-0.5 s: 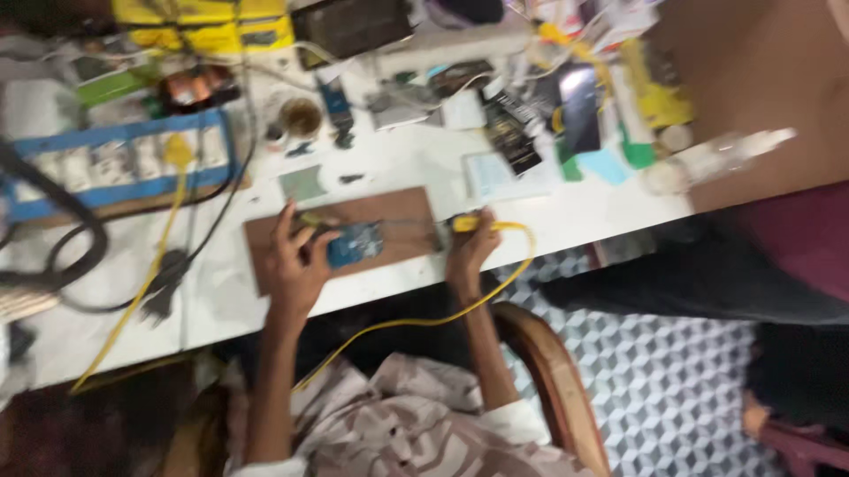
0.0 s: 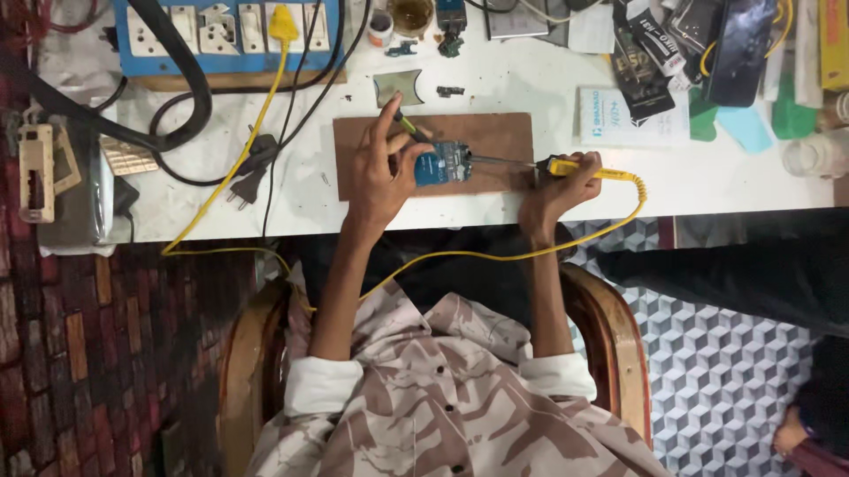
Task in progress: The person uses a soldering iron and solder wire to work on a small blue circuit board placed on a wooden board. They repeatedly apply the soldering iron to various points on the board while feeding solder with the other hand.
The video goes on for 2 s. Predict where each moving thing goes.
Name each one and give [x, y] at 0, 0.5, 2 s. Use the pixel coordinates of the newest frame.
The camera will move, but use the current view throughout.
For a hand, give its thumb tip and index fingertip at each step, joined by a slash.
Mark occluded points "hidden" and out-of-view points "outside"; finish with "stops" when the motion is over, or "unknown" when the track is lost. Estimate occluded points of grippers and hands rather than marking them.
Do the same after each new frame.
yellow soldering iron: [557, 166] [553, 148] [504, 133]
green and black tweezers: [411, 129] [404, 123] [377, 171]
small blue circuit board: [442, 163] [436, 161] [465, 183]
left hand: [423, 142]/[397, 90] [417, 138]/[391, 89] [505, 153]/[525, 113]
right hand: [596, 153]/[578, 161] [584, 126]/[558, 150] [475, 140]/[488, 129]

